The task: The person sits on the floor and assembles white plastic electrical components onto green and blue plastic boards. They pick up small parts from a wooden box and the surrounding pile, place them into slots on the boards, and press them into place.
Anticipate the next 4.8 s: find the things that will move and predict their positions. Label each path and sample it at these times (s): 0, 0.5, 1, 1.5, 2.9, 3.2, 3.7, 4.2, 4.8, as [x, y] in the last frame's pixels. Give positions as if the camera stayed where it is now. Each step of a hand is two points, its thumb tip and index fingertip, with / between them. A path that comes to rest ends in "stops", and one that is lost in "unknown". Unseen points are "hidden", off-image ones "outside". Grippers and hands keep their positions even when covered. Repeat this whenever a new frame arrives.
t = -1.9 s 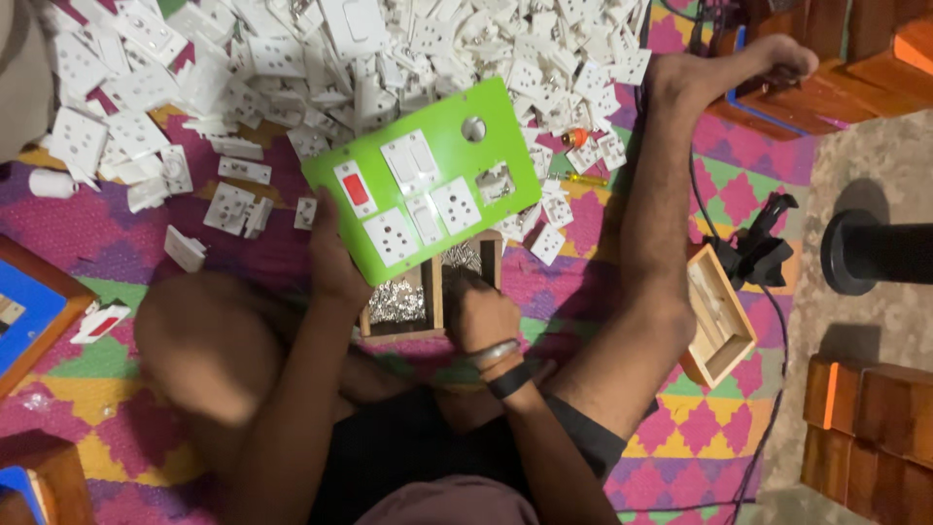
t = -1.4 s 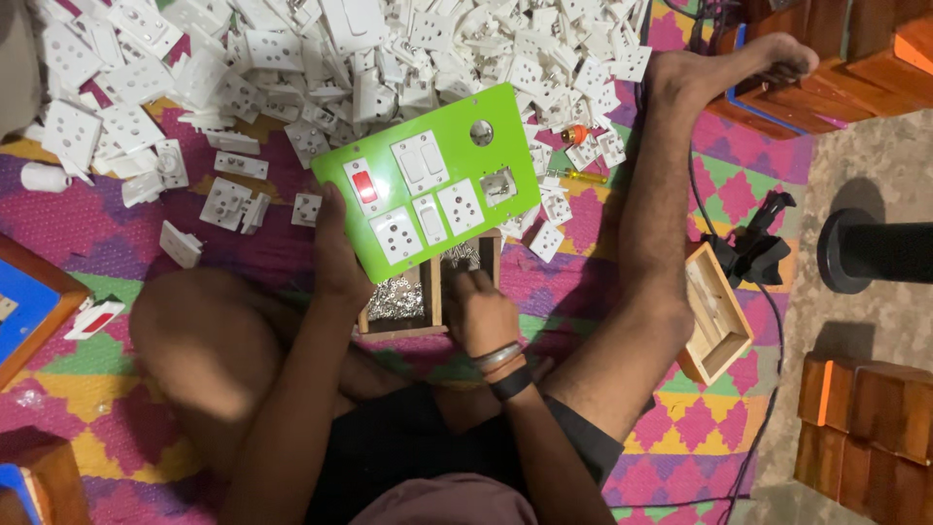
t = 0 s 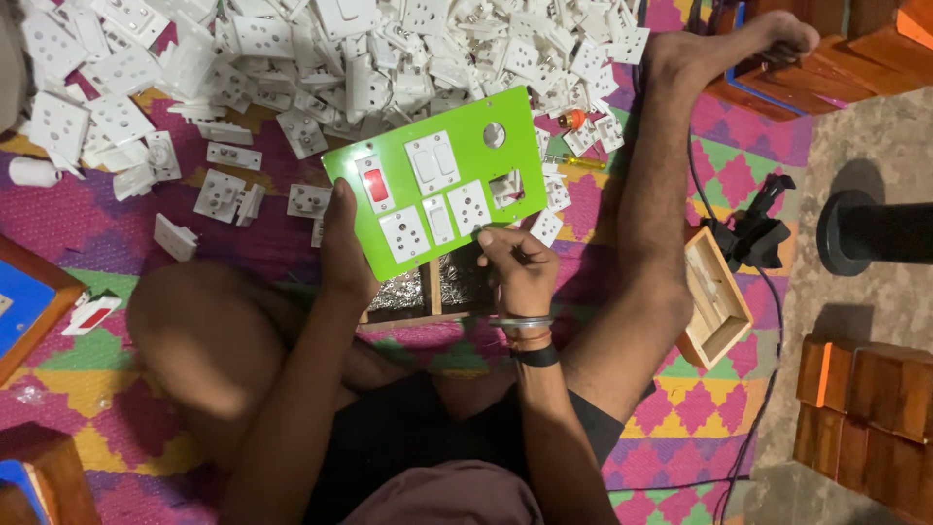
green plastic switchboard panel: [436, 181] [439, 184] [441, 185] [426, 172] [456, 199] [464, 191] [502, 215] [423, 180] [352, 166]
white five-pin socket: [469, 207] [473, 210] [475, 208] [460, 194] [485, 225] [494, 213] [451, 193] [398, 168] [326, 159]
left hand: [334, 185]/[374, 165] [340, 187]/[380, 164] [335, 187]/[380, 168] [317, 178]/[357, 158] [355, 193]/[389, 175] [364, 196]/[341, 160] [467, 317]/[485, 246] [333, 224]/[365, 207] [274, 218]/[306, 206]
right hand: [484, 237]/[485, 231] [485, 236]/[483, 237] [482, 224]/[489, 231] [449, 285]/[454, 283] [516, 207]/[546, 213] [562, 208]/[572, 179] [557, 180]/[559, 143] [402, 107]/[413, 67] [391, 304]/[396, 306]

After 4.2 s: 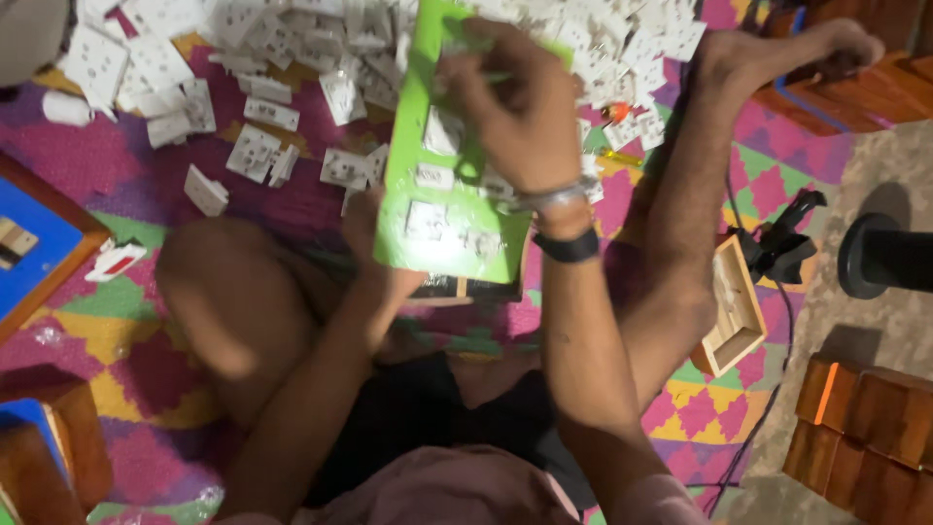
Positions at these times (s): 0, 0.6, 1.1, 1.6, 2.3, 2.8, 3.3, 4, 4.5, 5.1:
green plastic switchboard panel: [466, 146] [394, 125] [400, 136] [444, 151] [459, 166] [464, 169] stops
white five-pin socket: [443, 131] [369, 116] [380, 120] [432, 134] [453, 156] [459, 159] [463, 159] [459, 159] stops
left hand: [369, 184]/[402, 170] [311, 172]/[344, 163] [330, 174]/[358, 181] [368, 185]/[401, 183] [389, 197]/[432, 145] [395, 200]/[438, 152] [399, 199]/[439, 152] [396, 201]/[439, 151] [394, 203]/[437, 153] [389, 192]/[423, 173]
right hand: [459, 65]/[473, 24] [411, 273]/[416, 275] [411, 293]/[415, 288] [520, 240]/[515, 234] [496, 170]/[492, 165] [490, 170]/[486, 171] [490, 172]/[493, 170] [470, 186]/[497, 185] [465, 193]/[493, 176] [485, 194]/[503, 182]

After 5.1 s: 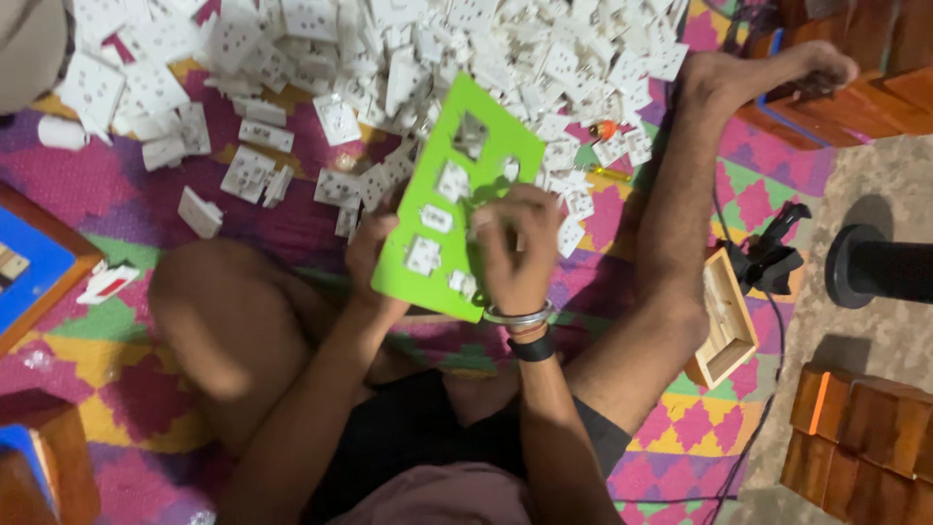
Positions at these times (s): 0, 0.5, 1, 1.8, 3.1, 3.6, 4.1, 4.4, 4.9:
green plastic switchboard panel: [458, 197] [403, 145] [405, 142] [460, 189] [480, 217] [486, 224] [496, 230] [551, 161] [413, 110]
white five-pin socket: [452, 181] [381, 128] [382, 129] [458, 174] hidden hidden hidden [541, 205] [455, 144]
left hand: [387, 215]/[420, 196] [322, 174]/[353, 165] [324, 187]/[353, 183] [399, 213]/[433, 167] [434, 239]/[470, 195] [442, 247]/[474, 202] [470, 264]/[491, 204] [447, 230]/[404, 162] [322, 145]/[354, 105]
right hand: [483, 219]/[500, 208] [405, 283]/[423, 282] [405, 294]/[409, 299] [497, 240]/[492, 237] [494, 204]/[496, 195] [512, 187]/[524, 187] [557, 162]/[553, 164] [622, 191]/[675, 156] [597, 94]/[599, 95]

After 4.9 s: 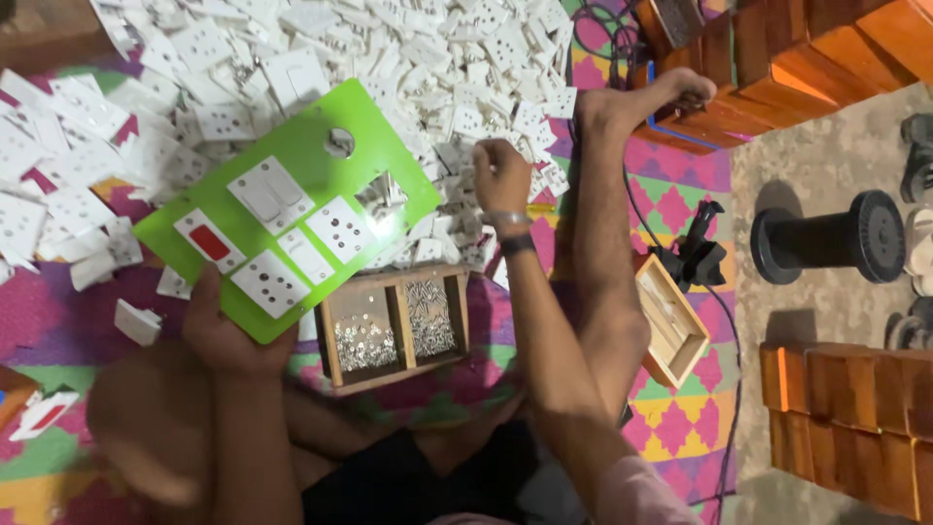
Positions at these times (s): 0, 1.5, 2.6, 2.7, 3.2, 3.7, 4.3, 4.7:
green plastic switchboard panel: [289, 209] [332, 225] [174, 199] [180, 198] [192, 194] [240, 211] [320, 231] [351, 247]
white five-pin socket: [340, 229] [380, 243] [235, 213] [240, 213] [249, 201] [299, 220] [368, 248] [395, 268]
white rocker switch: hidden [462, 238] [262, 175] [267, 177] [274, 165] [324, 193] [397, 228] [424, 250]
white rocker switch: hidden hidden hidden hidden hidden [444, 211] [452, 260] [449, 237]
left hand: [200, 265]/[229, 218] [269, 277]/[284, 235] [86, 298]/[113, 230] [96, 301]/[119, 230] [124, 286]/[139, 226] [174, 288]/[189, 237] [249, 284]/[267, 242] [272, 290]/[298, 257]
right hand: [470, 147]/[474, 147] [481, 254]/[479, 238] [416, 182]/[412, 171] [395, 180]/[401, 159] [440, 185]/[429, 169] [435, 219]/[449, 192] [460, 264]/[471, 239] [468, 242]/[467, 238]

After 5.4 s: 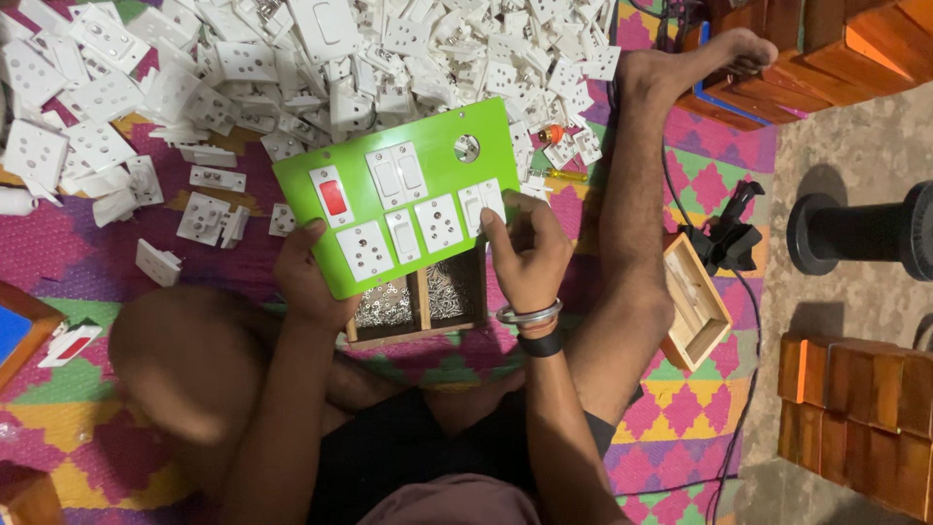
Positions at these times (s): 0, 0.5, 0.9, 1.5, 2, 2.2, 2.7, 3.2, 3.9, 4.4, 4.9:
green plastic switchboard panel: [399, 195] [365, 170] [369, 179] [384, 196] [389, 201] [391, 203] [393, 198] [347, 170] [386, 196] [391, 197] [394, 200]
white five-pin socket: [439, 222] [406, 198] [412, 205] [425, 221] [431, 226] [432, 228] [429, 225] [394, 191] [427, 221] stops
white rocker switch: [471, 210] [440, 181] [445, 189] [458, 208] [462, 213] [465, 213] [464, 211] [425, 172] [459, 207] stops
white rocker switch: [491, 203] [461, 172] [466, 181] [477, 199] [482, 205] [483, 205] [483, 203] [443, 161] [478, 199] stops
left hand: [315, 227]/[345, 193] [279, 210]/[298, 176] [285, 219]/[309, 185] [299, 230]/[326, 200] [305, 235]/[330, 206] [309, 237]/[336, 206] [305, 235]/[333, 205] [267, 225]/[291, 185] [308, 227]/[328, 199] [307, 230]/[339, 197] [315, 237]/[348, 201]
right hand: [490, 216]/[508, 206] [441, 306]/[449, 293] [451, 294]/[445, 286] [500, 233]/[493, 218] [499, 229]/[499, 223] [492, 231]/[495, 224] [492, 227]/[489, 220] [443, 296]/[440, 279] [476, 247]/[479, 238] [471, 235]/[486, 235] [476, 233]/[487, 218]

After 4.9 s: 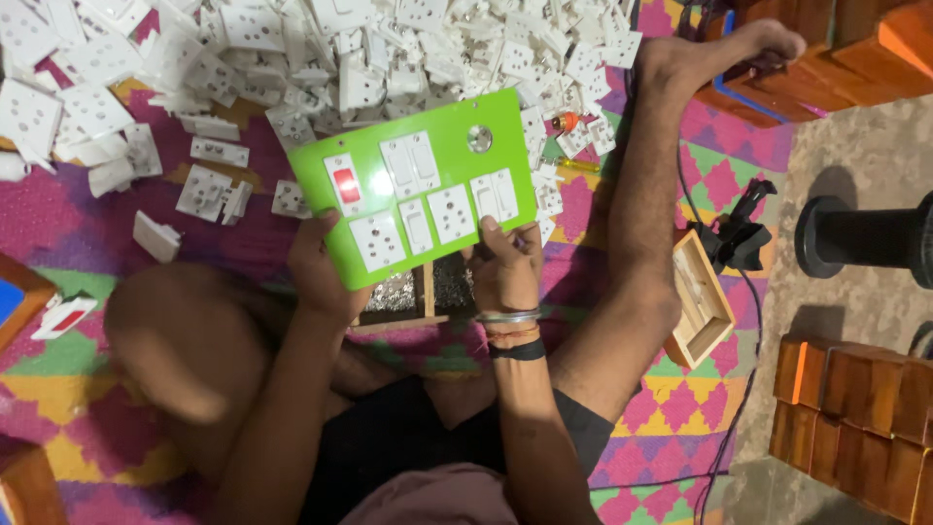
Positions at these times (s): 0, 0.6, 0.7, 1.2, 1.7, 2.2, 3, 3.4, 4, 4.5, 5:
green plastic switchboard panel: [414, 187] [394, 175] [395, 172] [405, 188] [421, 196] [426, 203] [432, 220] [431, 266] [444, 354] [437, 352] [434, 357]
white five-pin socket: [452, 214] [435, 202] [437, 199] [444, 216] [457, 222] [461, 229] [464, 246] [458, 288] [480, 383] hidden hidden
white rocker switch: [485, 198] [467, 185] [469, 184] [479, 204] [491, 212] [494, 220] [497, 238] [490, 279] [503, 361] [497, 363] [493, 365]
white rocker switch: [504, 194] [488, 178] [489, 177] [498, 197] [508, 206] [514, 216] [517, 235] [506, 275] [516, 351] [511, 352] [506, 356]
left hand: [332, 221]/[367, 185] [311, 213]/[332, 174] [310, 212]/[337, 177] [322, 218]/[353, 181] [336, 222]/[376, 191] [339, 227]/[381, 195] [345, 233]/[376, 210] [341, 278]/[367, 264] [504, 335]/[478, 269] [499, 350]/[487, 288] [492, 349]/[485, 296]
right hand: [495, 225]/[507, 211] [452, 291]/[451, 287] [461, 290]/[458, 284] [530, 228]/[528, 220] [518, 202]/[520, 193] [521, 200]/[525, 171] [513, 216]/[523, 191] [513, 263]/[520, 238] [509, 340]/[515, 298] [503, 349]/[506, 310] [499, 348]/[507, 318]

